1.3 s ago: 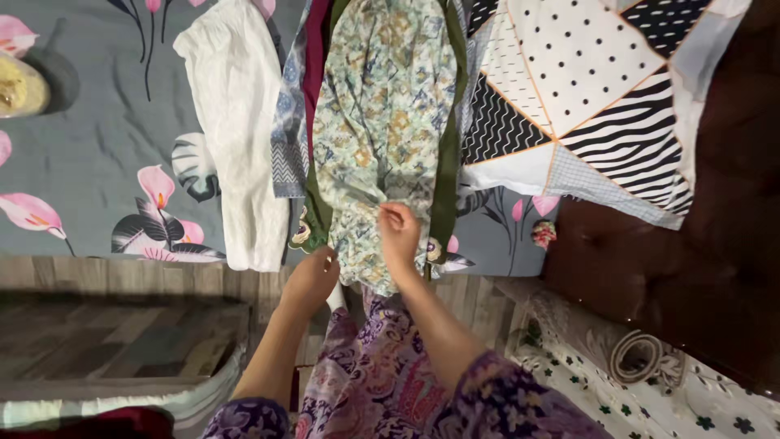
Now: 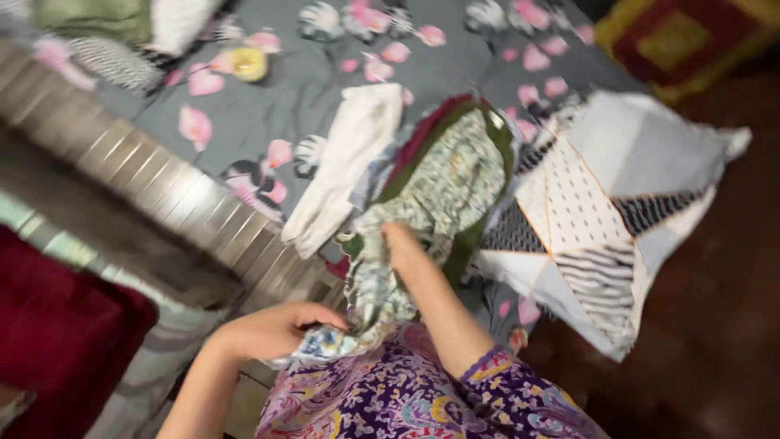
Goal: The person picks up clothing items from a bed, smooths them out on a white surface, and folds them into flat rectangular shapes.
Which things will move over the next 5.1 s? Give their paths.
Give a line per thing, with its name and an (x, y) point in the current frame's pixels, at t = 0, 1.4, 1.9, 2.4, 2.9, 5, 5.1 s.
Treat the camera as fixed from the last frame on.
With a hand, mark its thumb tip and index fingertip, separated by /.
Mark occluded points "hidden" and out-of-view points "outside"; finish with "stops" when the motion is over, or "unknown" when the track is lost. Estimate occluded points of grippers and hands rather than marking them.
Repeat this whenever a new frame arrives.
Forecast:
green and blue patterned shirt: (380, 274) outside outside outside outside outside outside
left hand: (314, 341)/(352, 338) outside unknown
right hand: (384, 229)/(383, 234) outside unknown

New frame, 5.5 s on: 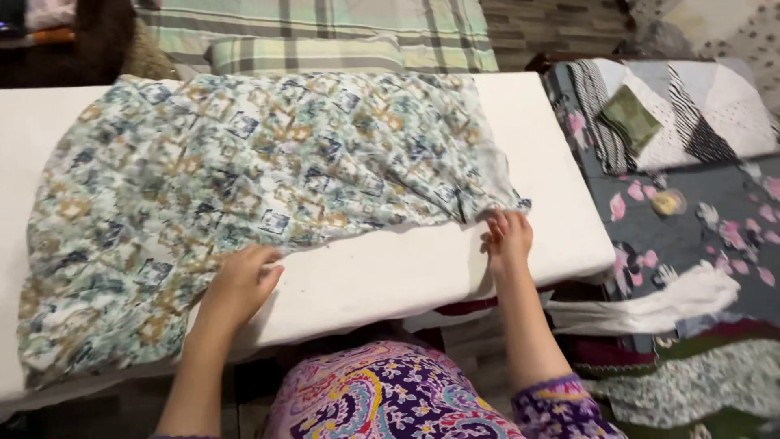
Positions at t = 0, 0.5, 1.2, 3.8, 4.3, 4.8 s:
green and blue patterned shirt: (256, 177) (260, 178) (285, 156) (260, 40) outside (303, 172)
left hand: (275, 273)/(277, 257) (236, 274)/(238, 264) (211, 270)/(209, 260) unknown
right hand: (503, 211)/(513, 212) (481, 204)/(489, 197) (518, 228)/(518, 230) outside (681, 22)/(677, 12) (570, 236)/(563, 229)

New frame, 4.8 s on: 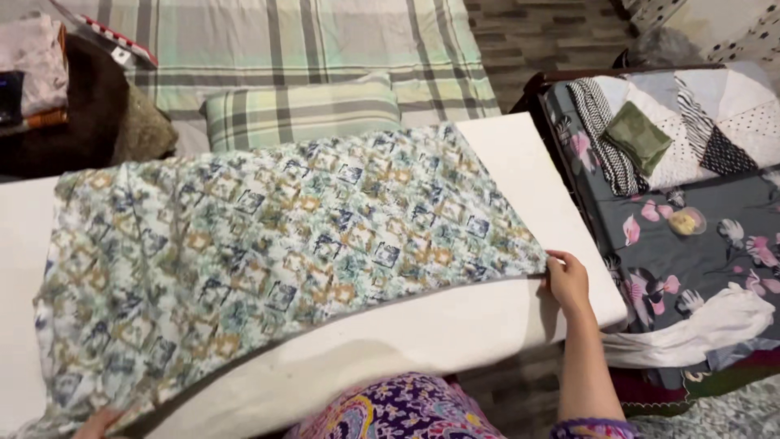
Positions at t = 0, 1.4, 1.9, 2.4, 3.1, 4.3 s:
green and blue patterned shirt: (268, 244) (275, 259) (279, 255) (262, 216) (267, 261) (320, 227)
left hand: (126, 429)/(134, 423) (205, 330)/(211, 327) (242, 262)/(250, 255) (244, 267)/(248, 255) (409, 339)/(408, 322) (530, 289)/(540, 273)
right hand: (551, 260)/(545, 253) (512, 207)/(512, 206) (473, 164)/(470, 165) (304, 167)/(288, 150) (553, 274)/(566, 259) (452, 130)/(455, 131)

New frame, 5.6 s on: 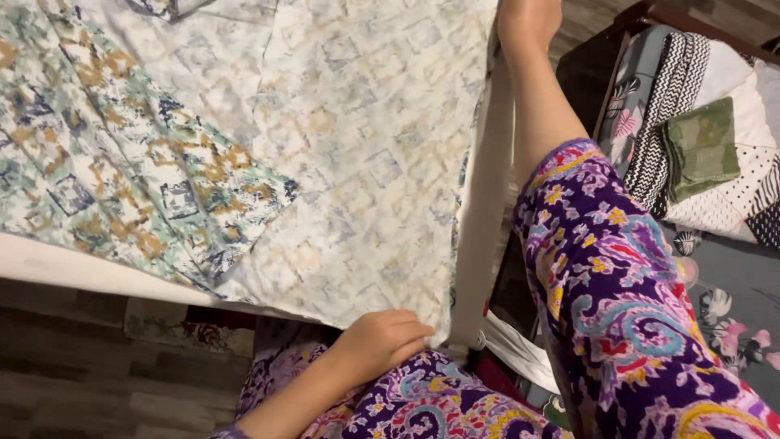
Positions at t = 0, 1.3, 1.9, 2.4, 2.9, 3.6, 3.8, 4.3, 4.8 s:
green and blue patterned shirt: (171, 134) (76, 125) (34, 116) (61, 80) (98, 77) (84, 56) (100, 68) (134, 9) (234, 61)
left hand: (423, 344)/(430, 339) (334, 342)/(359, 324) (23, 283)/(41, 264) (48, 253)/(55, 236) (26, 249)/(28, 243) (226, 154)/(241, 148) (243, 103)/(258, 100) outside outside

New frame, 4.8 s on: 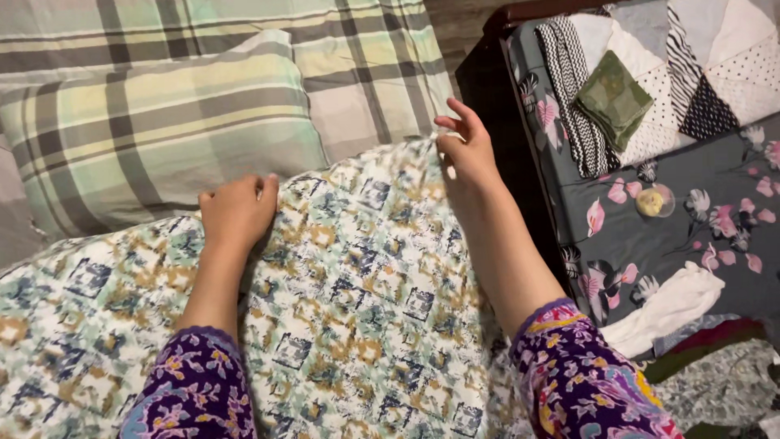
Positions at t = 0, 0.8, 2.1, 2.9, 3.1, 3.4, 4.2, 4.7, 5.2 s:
green and blue patterned shirt: (262, 323) (266, 305) (250, 328) (255, 365) (269, 386) (280, 407) outside outside outside
left hand: (274, 178)/(264, 194) (258, 172)/(252, 169) (341, 262)/(328, 227) (340, 277)/(333, 238) (385, 367)/(384, 327) (415, 422)/(409, 383) outside outside outside
right hand: (441, 143)/(453, 101) (425, 145)/(430, 145) (425, 228)/(443, 190) (390, 405)/(399, 350) (493, 388)/(508, 354) (427, 425)/(422, 386) outside outside outside

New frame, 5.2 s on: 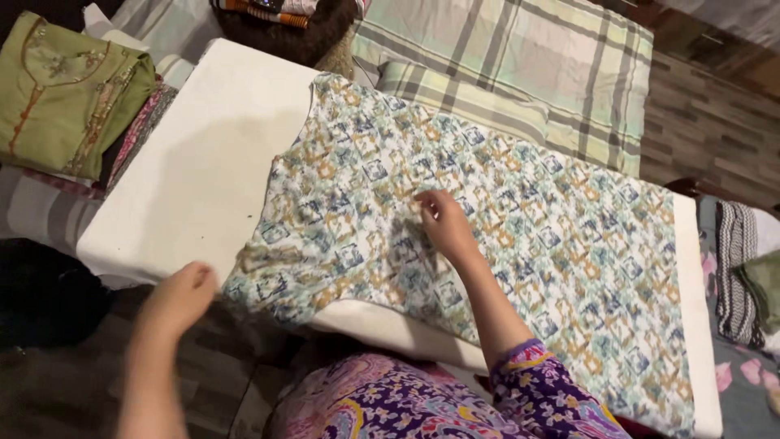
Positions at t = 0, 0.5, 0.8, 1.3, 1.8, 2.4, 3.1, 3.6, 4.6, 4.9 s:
green and blue patterned shirt: (457, 226) (464, 220) (444, 196) (458, 226) (440, 180) (459, 212) (434, 173) (427, 164) (463, 217) (471, 220)
left hand: (215, 274)/(212, 277) (265, 201)/(258, 205) (245, 180)/(240, 187) (330, 68)/(318, 69) (318, 57)/(322, 55) (336, 53)/(337, 57) (313, 58)/(315, 49) (284, 149)/(278, 153) (253, 217)/(244, 217) (353, 253)/(358, 236)
right hand: (425, 209)/(414, 200) (396, 201)/(411, 176) (284, 239)/(267, 216) (377, 130)/(364, 118) (374, 140)/(370, 116) (391, 132)/(396, 109) (314, 134)/(323, 103) (396, 188)/(406, 161) (375, 273)/(372, 245) (416, 288)/(420, 255)

